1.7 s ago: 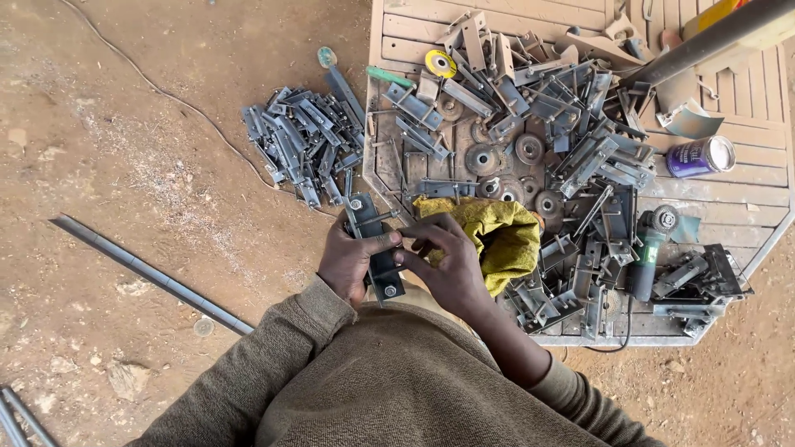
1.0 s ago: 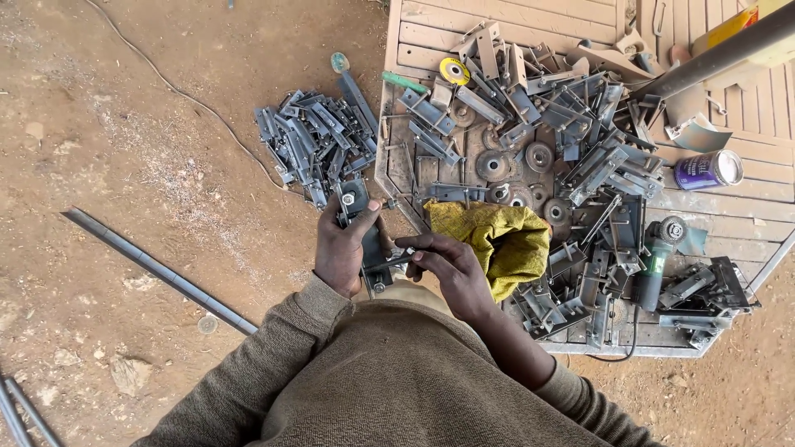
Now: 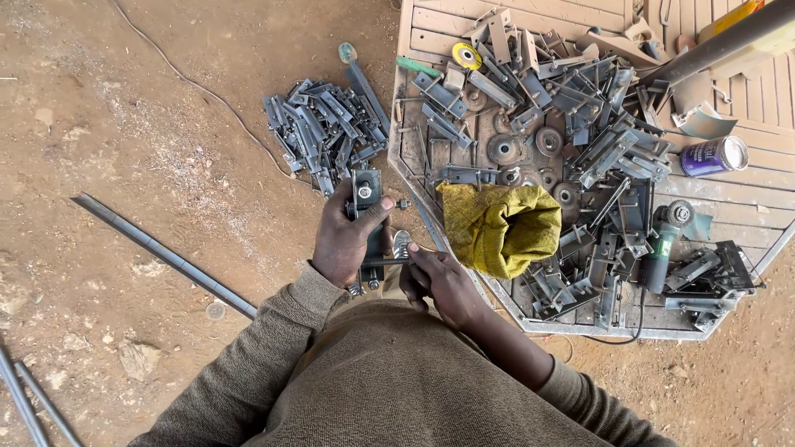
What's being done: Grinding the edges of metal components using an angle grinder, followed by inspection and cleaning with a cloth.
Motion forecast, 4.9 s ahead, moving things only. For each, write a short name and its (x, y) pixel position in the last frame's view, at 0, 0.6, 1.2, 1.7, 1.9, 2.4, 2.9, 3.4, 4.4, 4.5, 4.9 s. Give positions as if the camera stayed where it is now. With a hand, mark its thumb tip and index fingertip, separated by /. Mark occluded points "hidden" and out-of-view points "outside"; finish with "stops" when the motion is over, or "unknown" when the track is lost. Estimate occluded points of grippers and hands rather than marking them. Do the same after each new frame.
steel bracket with bolts: (368, 230) (385, 249) (447, 261) (473, 276) (478, 281) (490, 289) (494, 282) (502, 277) (497, 283) stops
left hand: (395, 196)/(384, 194) (406, 215)/(397, 213) (472, 228)/(459, 224) (494, 241)/(478, 237) (496, 247)/(482, 242) (491, 249)/(478, 247) (509, 241)/(496, 243) (517, 239)/(514, 246) (507, 242)/(506, 247) (505, 243)/(507, 255) (512, 250)/(503, 245)
right hand: (408, 243)/(423, 290) (429, 264)/(422, 287) (483, 269)/(489, 323) (511, 287)/(499, 325) (518, 292)/(515, 325) (537, 292)/(532, 348) (536, 296)/(522, 308) (532, 303)/(521, 291) (532, 298)/(523, 299) (534, 309)/(525, 302) (519, 285)/(532, 326)

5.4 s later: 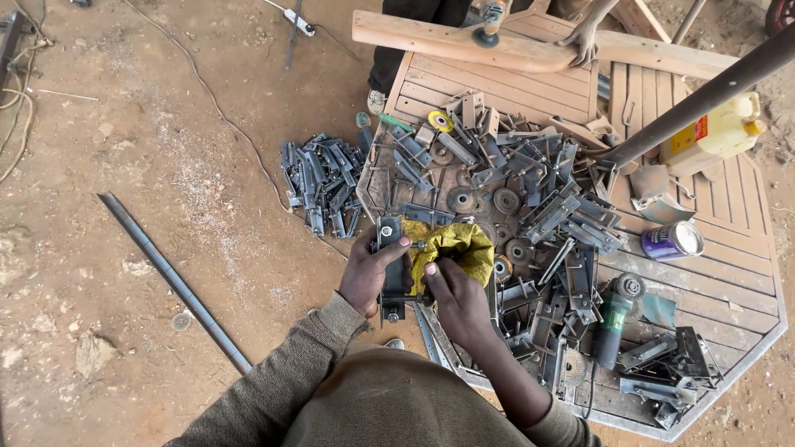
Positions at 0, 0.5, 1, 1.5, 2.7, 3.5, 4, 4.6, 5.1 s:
steel bracket with bolts: (391, 269) (405, 279) (410, 249) (398, 219) (394, 224) (400, 236) (367, 209) (365, 205) (357, 199)
left hand: (402, 233)/(397, 234) (427, 251)/(425, 248) (423, 253)/(413, 236) (408, 226)/(400, 205) (392, 241)/(391, 206) (401, 248)/(404, 211) (382, 179)/(374, 178) (379, 182)/(367, 180) (380, 179)/(360, 170)
right hand: (430, 269)/(422, 287) (446, 246)/(441, 300) (438, 275)/(435, 270) (410, 241)/(420, 225) (418, 216)/(403, 244) (419, 240)/(410, 253) (392, 250)/(403, 241) (383, 256)/(387, 248) (394, 235)/(396, 257)

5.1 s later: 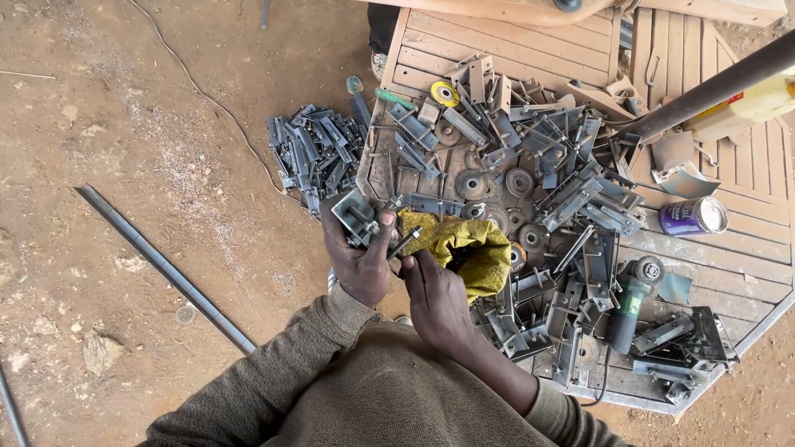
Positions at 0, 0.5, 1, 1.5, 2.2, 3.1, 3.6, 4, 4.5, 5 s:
steel bracket with bolts: (364, 226) (357, 225) (362, 204) (330, 163) (360, 149) (482, 294) (559, 360) (667, 365) (776, 330) (746, 333)
left hand: (391, 210)/(366, 198) (382, 213)/(361, 205) (340, 199)/(348, 168) (315, 141)/(302, 119) (347, 143)/(357, 137) (471, 275)/(469, 275) (527, 329)/(522, 324) (544, 325)/(539, 328) (569, 349)/(559, 353) (587, 350)/(572, 349)
right hand: (408, 260)/(410, 280) (391, 262)/(393, 271) (389, 229)/(372, 259) (363, 209)/(343, 223) (351, 168)/(364, 160) (492, 298)/(469, 288) (543, 360)/(536, 344) (639, 374)/(661, 367) (758, 327)/(774, 333) (733, 328)/(760, 338)

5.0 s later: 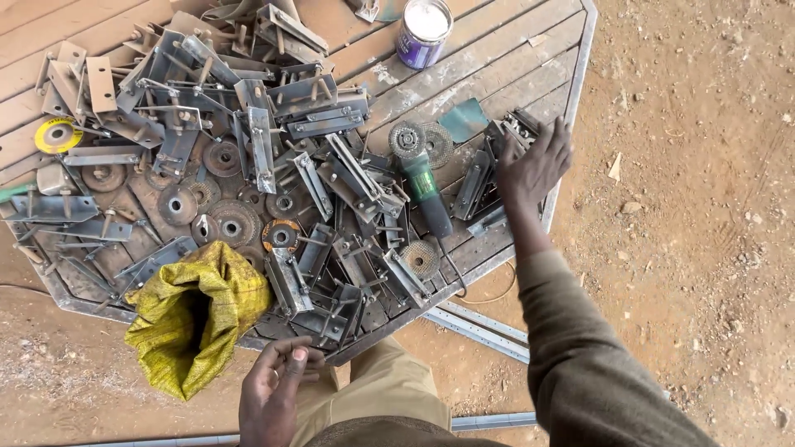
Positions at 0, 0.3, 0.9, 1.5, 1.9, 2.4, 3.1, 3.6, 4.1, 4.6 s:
steel bracket with bolts: (522, 134) (522, 144) (520, 139) (526, 147) (519, 144) (523, 163) stops
steel bracket with bolts: (405, 278) (405, 278) (405, 278) (405, 278) (405, 278) (405, 278) (390, 290) (320, 371) (293, 430) outside
green angle grinder: (420, 179) (420, 179) (420, 179) (420, 179) (420, 179) (420, 179) (420, 179) (420, 179) (421, 178) (431, 207)
left hand: (304, 351)/(314, 343) (320, 339)/(328, 329) (315, 346)/(325, 340) (321, 352)/(331, 345) (310, 360)/(319, 350) (287, 370)/(297, 360) (301, 380)/(310, 373) (309, 375)/(315, 366) (289, 400)/(298, 393) (318, 405)/(337, 415)
right hand: (512, 136)/(542, 123) (457, 186)/(527, 153) (511, 157)/(536, 144) (499, 165)/(520, 133) (497, 142)/(509, 126) (407, 265)/(414, 255) (378, 310)/(398, 301) (337, 354)/(336, 337) (413, 209)/(444, 194) (426, 245)/(447, 225)

